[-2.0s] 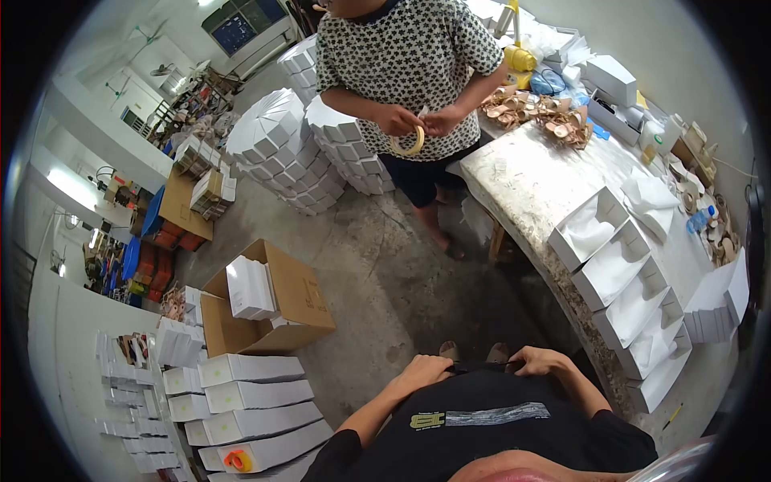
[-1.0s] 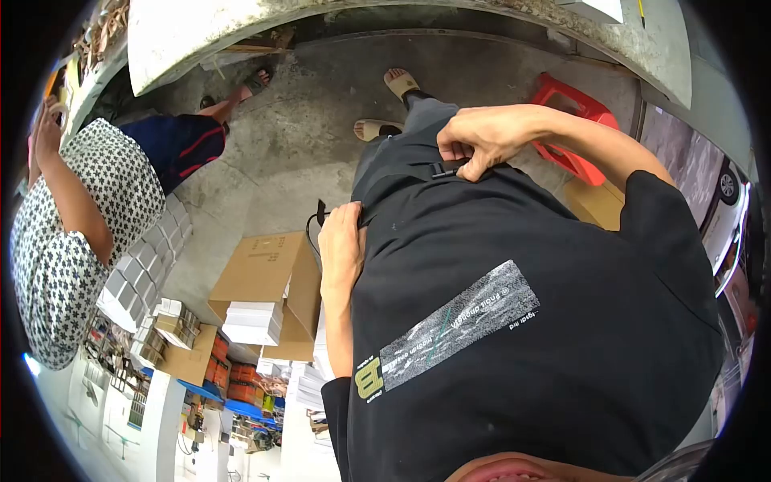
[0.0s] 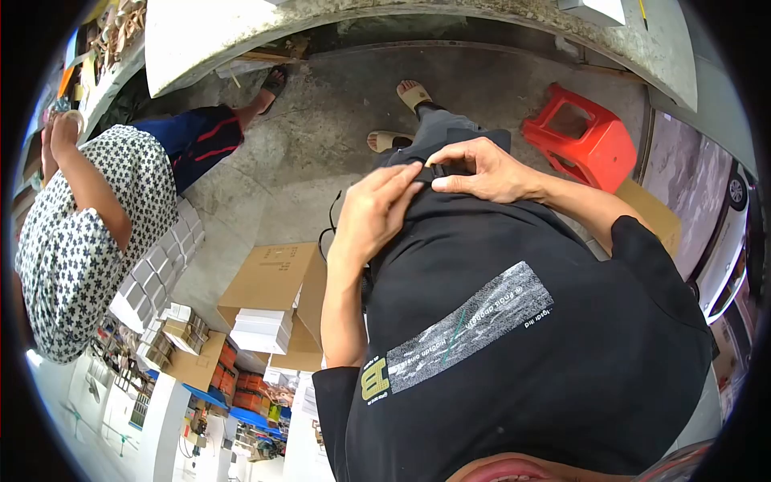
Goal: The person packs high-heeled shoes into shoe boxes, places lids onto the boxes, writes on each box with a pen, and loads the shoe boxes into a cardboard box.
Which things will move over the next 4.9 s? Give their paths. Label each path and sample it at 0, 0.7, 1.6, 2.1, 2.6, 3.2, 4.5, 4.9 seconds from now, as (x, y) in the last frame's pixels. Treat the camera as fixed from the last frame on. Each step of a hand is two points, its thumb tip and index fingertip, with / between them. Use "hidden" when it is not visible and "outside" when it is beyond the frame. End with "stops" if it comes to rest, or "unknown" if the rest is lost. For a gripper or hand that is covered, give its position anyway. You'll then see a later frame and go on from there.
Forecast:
left hand: (415, 187)/(418, 166) (400, 237)/(404, 225) (347, 282)/(347, 281) (311, 224)/(307, 208) outside outside outside outside
right hand: (438, 186)/(428, 171) (444, 231)/(436, 207) (353, 282)/(362, 269) (360, 203)/(364, 183) outside unknown

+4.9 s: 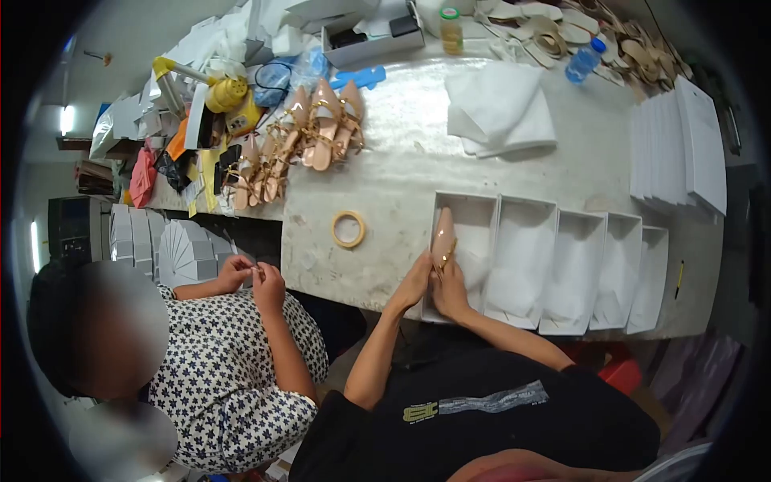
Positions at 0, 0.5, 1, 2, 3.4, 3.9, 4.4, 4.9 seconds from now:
nude studded high-heeled shoe: (443, 245) (450, 260) stops
white foam divider sheet: hidden hidden hidden hidden (287, 31) (411, 133) (407, 147) (407, 147)
left hand: (427, 253)/(435, 248) (318, 69)/(316, 64) (377, 52)/(376, 72) (374, 246)/(369, 222) (290, 58)/(286, 40) (410, 184)/(426, 168) (421, 241)/(423, 228) (365, 195)/(342, 189)
right hand: (434, 277)/(450, 248) (515, 160)/(512, 171) (498, 159)/(501, 173) (431, 160)/(437, 162) (412, 124)/(422, 157) (442, 132)/(452, 133) (487, 281)/(501, 248) (455, 285)/(471, 262)

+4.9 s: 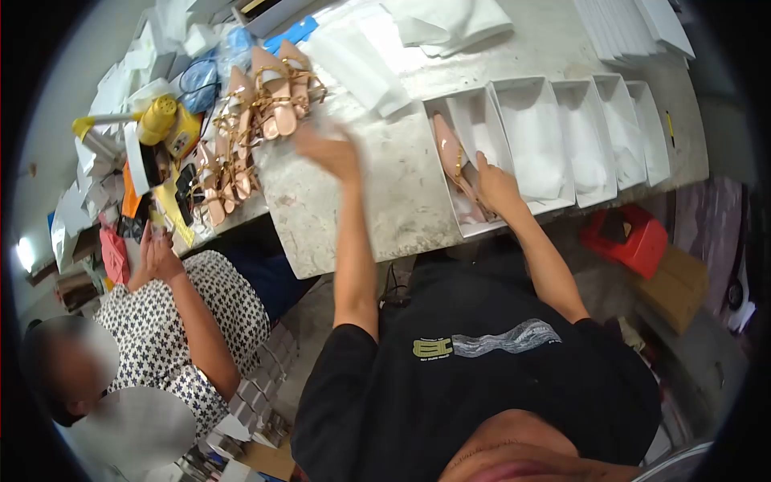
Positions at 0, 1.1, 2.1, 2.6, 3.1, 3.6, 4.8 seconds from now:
nude studded high-heeled shoe: (299, 76) (495, 153) (506, 158) (505, 200) stops
nude studded high-heeled shoe: (210, 187) (210, 187) (211, 198) (592, 148) (526, 162) (538, 198) (538, 198)
nude studded high-heeled shoe: hidden (308, 86) (308, 86) (308, 86) (308, 86) (308, 86) (629, 193)
white foam divider sheet: (359, 69) (470, 141) (487, 173) (496, 192) stops
white foam divider sheet: hidden hidden hidden hidden (371, 99) (580, 166) (580, 195)
left hand: (337, 120)/(309, 125) (503, 181)/(500, 166) (224, 222)/(217, 229) (445, 201)/(429, 178) (353, 123)/(349, 125) (318, 118)/(292, 132) (594, 189)/(594, 172)
right hand: (476, 181)/(480, 151) (521, 182)/(524, 153) (481, 219)/(484, 194) (575, 184)/(570, 167) (541, 203)/(552, 165) (603, 192)/(599, 165) (645, 223)/(665, 196)

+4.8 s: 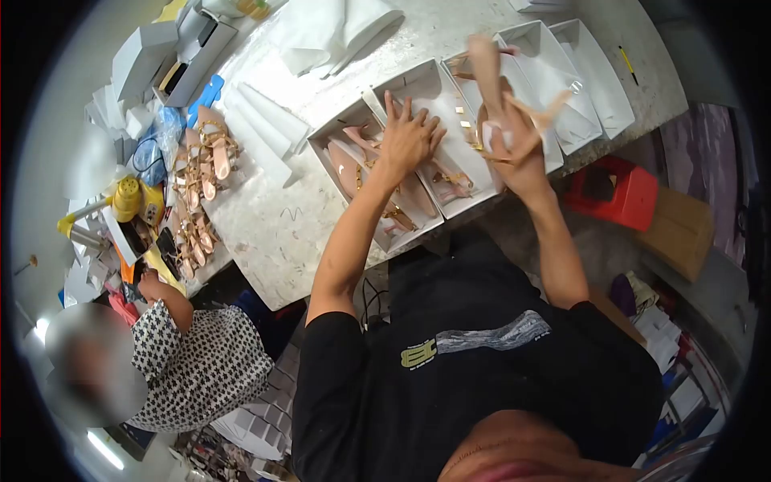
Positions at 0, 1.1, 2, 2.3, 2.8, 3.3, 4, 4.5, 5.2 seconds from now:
nude studded high-heeled shoe: (500, 114) (428, 128) (408, 101) stops
nude studded high-heeled shoe: (199, 229) (192, 230) (281, 222) (295, 222) (262, 204) (462, 95) (443, 91) stops
nude studded high-heeled shoe: hidden (232, 140) (232, 140) (232, 140) (232, 140) (232, 140) (232, 140) (232, 140) (429, 43)
nude studded high-heeled shoe: hidden hidden (310, 183) (307, 178) (269, 168) stops
white foam divider sheet: (436, 139) hidden (405, 125) stops
white foam divider sheet: hidden hidden hidden hidden hidden (273, 131) (424, 50) (458, 81) hidden
left hand: (440, 127)/(438, 112) (197, 237)/(191, 233) (310, 245)/(311, 245) (298, 229)/(300, 228) (279, 233)/(281, 217) (281, 211)/(271, 214) (432, 101)/(415, 61) (208, 168)/(218, 180) (346, 30)/(367, 2)
right hand: (492, 132)/(498, 94) (406, 120)/(391, 99) (299, 218)/(293, 192) (309, 207)/(304, 175) (283, 181)/(290, 146) (468, 115)/(462, 91) (403, 65)/(414, 42) (469, 103)/(461, 88) (462, 44)/outside

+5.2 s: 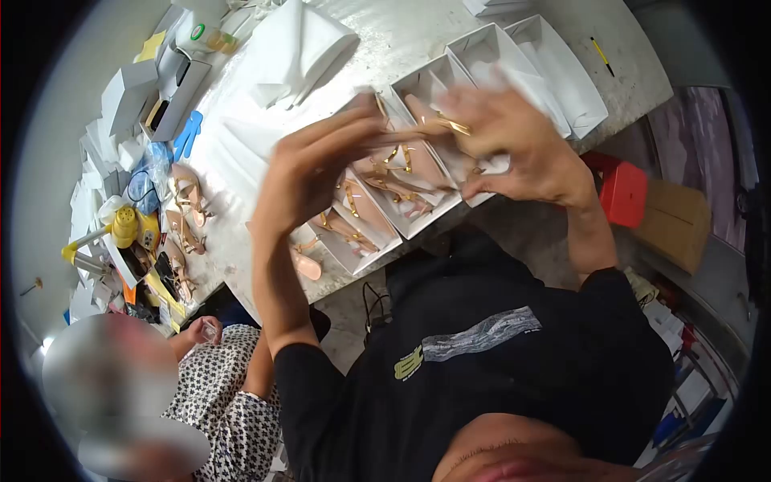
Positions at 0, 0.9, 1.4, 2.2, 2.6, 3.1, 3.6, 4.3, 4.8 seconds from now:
nude studded high-heeled shoe: (434, 127) (465, 122) stops
nude studded high-heeled shoe: (299, 259) (299, 259) (256, 253) (492, 92) (495, 108) stops
nude studded high-heeled shoe: (183, 231) (183, 231) (183, 231) (183, 231) (183, 231) (165, 244) (330, 224) (631, 139) (632, 114)
white foam divider sheet: hidden hidden hidden (242, 159) (242, 159) (242, 159) (240, 162) (512, 83) (508, 95)
left hand: (350, 150)/(375, 120) (361, 199)/(357, 187) (292, 271)/(268, 269) (270, 223)/(292, 223) (202, 257)/(208, 255) (164, 248)/(165, 249) (218, 176)/(218, 179) (504, 74)/(521, 66) (516, 76)/(529, 74)
right hand: (477, 163)/(459, 99) (458, 120)/(455, 90) (435, 160)/(435, 118) (493, 102)/(495, 93) (513, 115)/(525, 97) (410, 171)/(407, 149) (380, 230)/(367, 197) (636, 165)/(626, 130) (630, 144)/(630, 110)

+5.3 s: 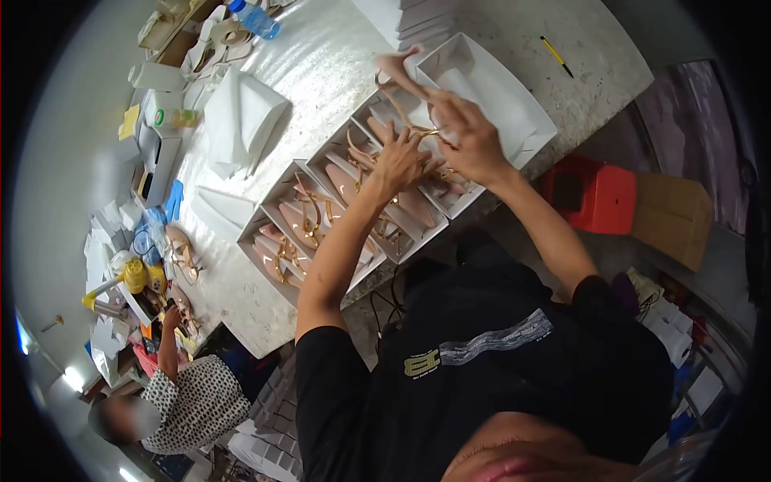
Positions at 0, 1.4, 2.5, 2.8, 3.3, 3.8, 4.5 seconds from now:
nude studded high-heeled shoe: (422, 106) (432, 134) stops
nude studded high-heeled shoe: (183, 310) (188, 307) (495, 113) (478, 112) (454, 109) stops
nude studded high-heeled shoe: (182, 253) (181, 246) (231, 183) (231, 183) (231, 183) (231, 183) (296, 108)
white foam divider sheet: (428, 157) hidden (416, 146) stops
white foam divider sheet: (224, 212) (224, 212) (216, 264) (211, 261) (530, 120) (468, 95) (462, 85)
left hand: (438, 164)/(435, 147) (196, 320)/(197, 315) (217, 268)/(215, 285) (220, 263)/(224, 276) (483, 176)/(478, 160) (388, 126)/(374, 102) (275, 187)/(272, 165)
right hand: (445, 142)/(441, 102) (187, 250)/(188, 242) (486, 126)/(482, 111) (469, 126)/(472, 126) (487, 167)/(480, 133) (483, 123)/(472, 103) (476, 100)/(465, 49)

